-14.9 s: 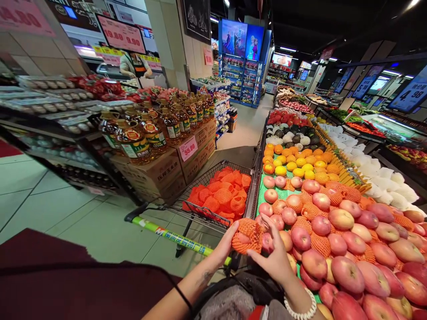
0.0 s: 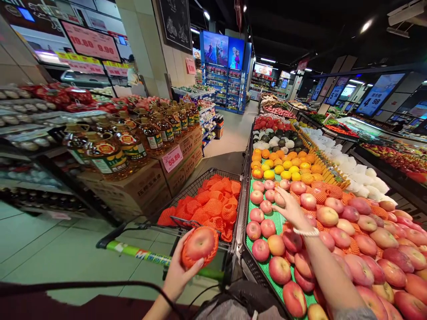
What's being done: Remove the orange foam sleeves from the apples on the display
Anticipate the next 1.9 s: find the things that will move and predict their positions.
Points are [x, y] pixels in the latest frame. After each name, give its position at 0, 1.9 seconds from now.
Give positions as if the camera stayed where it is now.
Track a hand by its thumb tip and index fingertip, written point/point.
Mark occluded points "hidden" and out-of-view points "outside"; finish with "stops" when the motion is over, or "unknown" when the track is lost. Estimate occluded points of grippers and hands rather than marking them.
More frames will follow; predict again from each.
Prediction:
orange foam sleeve: [199, 252] [189, 196]
left hand: [203, 255]/[193, 234] [186, 205]/[187, 199]

